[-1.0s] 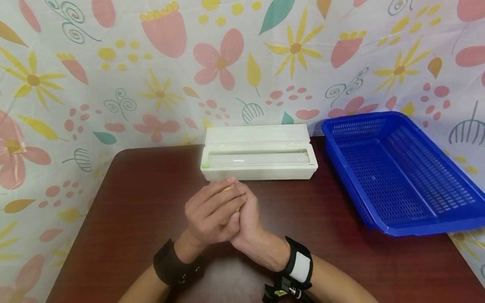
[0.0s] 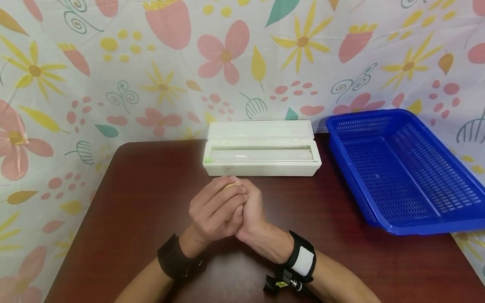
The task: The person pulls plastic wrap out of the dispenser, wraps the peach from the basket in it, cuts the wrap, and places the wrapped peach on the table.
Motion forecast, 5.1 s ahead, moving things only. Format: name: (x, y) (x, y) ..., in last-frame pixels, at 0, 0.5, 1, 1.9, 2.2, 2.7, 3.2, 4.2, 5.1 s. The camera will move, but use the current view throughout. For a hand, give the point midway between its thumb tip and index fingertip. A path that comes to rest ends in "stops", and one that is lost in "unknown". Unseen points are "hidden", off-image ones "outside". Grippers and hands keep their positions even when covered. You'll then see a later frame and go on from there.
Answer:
plastic-wrapped peach: (230, 203) (227, 209) (226, 205) (228, 184) (234, 182) (231, 184) (229, 186) (231, 183) (253, 191)
left hand: (250, 202) (248, 199) (247, 194) (240, 178) (252, 190) (250, 187) (247, 185) (247, 183) (258, 192)
right hand: (236, 184) (239, 182) (237, 181) (236, 165) (240, 160) (239, 161) (234, 166) (237, 187) (259, 194)

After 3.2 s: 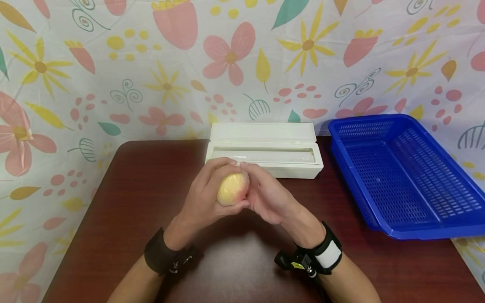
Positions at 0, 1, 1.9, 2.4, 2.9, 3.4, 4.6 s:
plastic-wrapped peach: (233, 186) (234, 183) (255, 192) (253, 190) (253, 190) (247, 188) (254, 193)
left hand: (250, 186) (250, 184) (260, 192) (259, 193) (258, 193) (253, 192) (259, 195)
right hand: (238, 167) (240, 187) (262, 194) (263, 192) (262, 193) (255, 192) (263, 194)

